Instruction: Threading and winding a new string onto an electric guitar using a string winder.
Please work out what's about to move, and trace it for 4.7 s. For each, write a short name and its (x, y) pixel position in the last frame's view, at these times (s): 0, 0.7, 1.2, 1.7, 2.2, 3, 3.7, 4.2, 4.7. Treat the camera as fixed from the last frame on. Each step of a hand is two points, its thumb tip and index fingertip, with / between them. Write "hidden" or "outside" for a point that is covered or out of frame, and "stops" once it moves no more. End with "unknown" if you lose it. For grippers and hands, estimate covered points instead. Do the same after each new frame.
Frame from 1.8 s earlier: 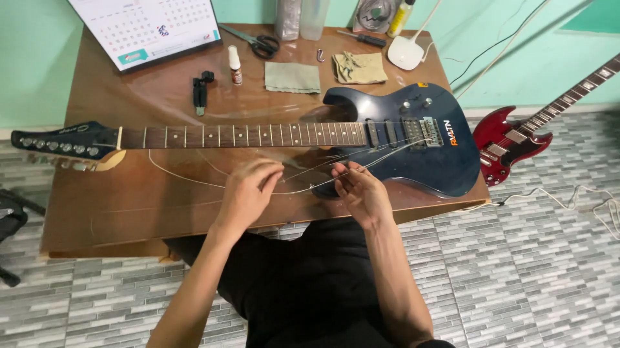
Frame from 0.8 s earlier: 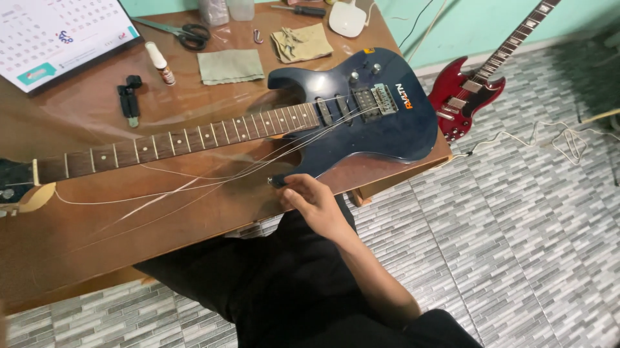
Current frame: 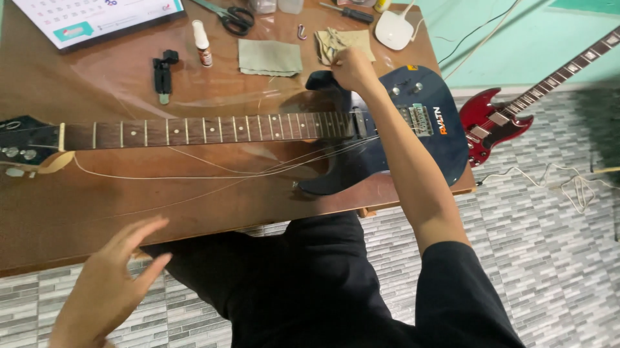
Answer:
bunch of loose guitar strings: (257, 173) (287, 167) (270, 188) (285, 183) (295, 181) (322, 194) (307, 194) (296, 188) (284, 199)
left hand: (173, 258)/(173, 221) (279, 171)/(277, 172) (214, 215)/(215, 212) (213, 217)/(214, 213) (235, 225)/(220, 193) (362, 144)/(346, 152) (214, 184)/(192, 203) unknown
right hand: (343, 69)/(343, 72) (283, 65)/(281, 62) (419, 115)/(409, 118) (401, 121)/(397, 128) (383, 132)/(381, 127) (358, 158)/(355, 155) (351, 155)/(348, 151) (333, 162)/(328, 166) (255, 212)/(246, 220)

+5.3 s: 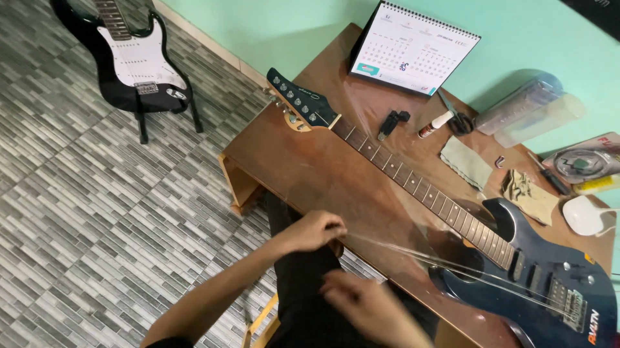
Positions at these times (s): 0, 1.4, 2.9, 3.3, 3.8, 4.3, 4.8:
bunch of loose guitar strings: (426, 259) (383, 226) stops
single thin guitar string: (373, 244) (396, 158) (424, 177) (428, 177) (424, 177) (427, 179) (429, 182)
left hand: (346, 235)/(347, 238) (288, 120)/(291, 122) (264, 82)/(263, 91) (264, 77)/(265, 91) (265, 79)/(268, 94) (267, 81)/(266, 91) (268, 84)/(264, 87)
right hand: (332, 292)/(328, 275) (322, 108)/(323, 104) (312, 92)/(319, 94) (307, 86)/(310, 90) (302, 87)/(302, 89) stops

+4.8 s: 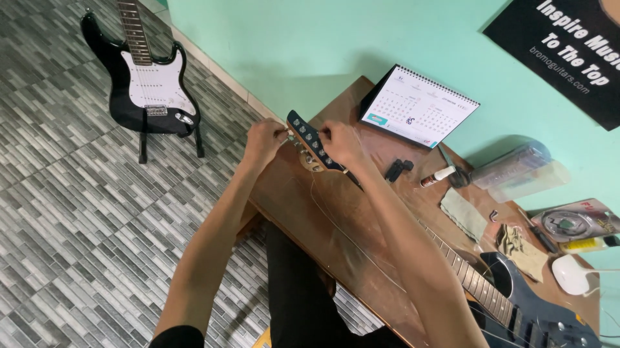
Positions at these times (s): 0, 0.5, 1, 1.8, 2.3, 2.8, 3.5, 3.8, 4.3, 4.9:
right hand: (320, 134)/(319, 134) (319, 133)/(318, 132) (315, 129)/(313, 130) (314, 129)/(312, 129) (315, 127)/(311, 127) (314, 128)/(311, 129) (314, 127)/(310, 128) (313, 128)/(310, 128) (304, 122)/(302, 123) (306, 121)/(302, 123)

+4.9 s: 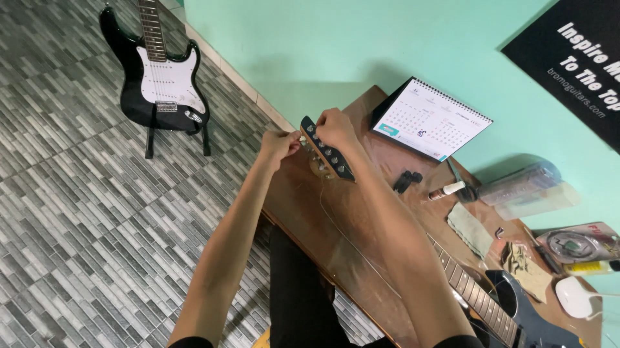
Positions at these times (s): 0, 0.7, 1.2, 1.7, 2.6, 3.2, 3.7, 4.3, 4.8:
single thin guitar string: (441, 251) (438, 250) (444, 254) (448, 258) (445, 254) (442, 250) (452, 260) (447, 251) (440, 244)
left hand: (300, 134)/(297, 139) (301, 136)/(297, 139) (299, 134)/(297, 134) (300, 133)/(298, 137) (302, 136)/(298, 137) (302, 133)/(299, 138) (302, 134)/(300, 132) (310, 126)/(311, 121) (313, 125)/(313, 123)
right hand: (319, 128)/(316, 130) (319, 125)/(318, 126) (325, 126)/(328, 131) (322, 127)/(322, 132) (324, 126)/(322, 127) (310, 122)/(308, 123) (326, 121)/(323, 121) (319, 119)/(318, 118) (318, 120)/(316, 116)

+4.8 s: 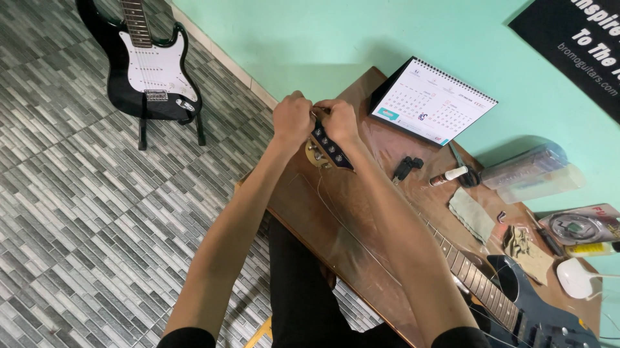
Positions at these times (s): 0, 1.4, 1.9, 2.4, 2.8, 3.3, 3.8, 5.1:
single thin guitar string: (444, 237) (408, 216) (555, 273) outside outside outside outside outside
left hand: (309, 115)/(309, 112) (339, 136)/(338, 133) (568, 294)/(578, 261) outside outside outside outside outside
right hand: (314, 109)/(312, 105) (355, 147)/(353, 137) (549, 276)/(556, 272) outside outside outside outside outside

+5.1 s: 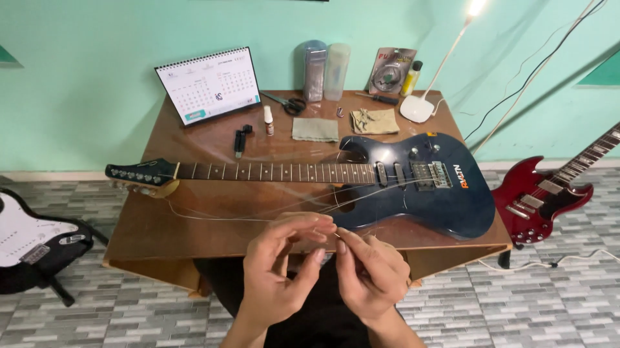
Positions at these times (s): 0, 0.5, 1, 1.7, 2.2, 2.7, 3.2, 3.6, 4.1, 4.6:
single thin guitar string: (336, 229) (336, 235) (332, 233) (330, 226) (317, 228) (309, 215) (308, 216) (301, 217) (280, 221) (273, 226)
left hand: (325, 254)/(317, 227) (326, 247)/(314, 245) (322, 243)/(313, 231) (319, 234)/(318, 228) (311, 233)/(306, 238) (295, 221)/(291, 217) (307, 230)/(301, 223) (297, 219)/(290, 224) (274, 230)/(259, 225) (263, 249)/(254, 224)
right hand: (342, 245)/(343, 234) (339, 249)/(337, 240) (336, 248)/(340, 238) (342, 231)/(340, 229) (321, 234)/(318, 232) (325, 213)/(323, 209) (316, 216)/(305, 209) (300, 221)/(297, 219) (280, 222)/(284, 227) (283, 228)/(288, 229)

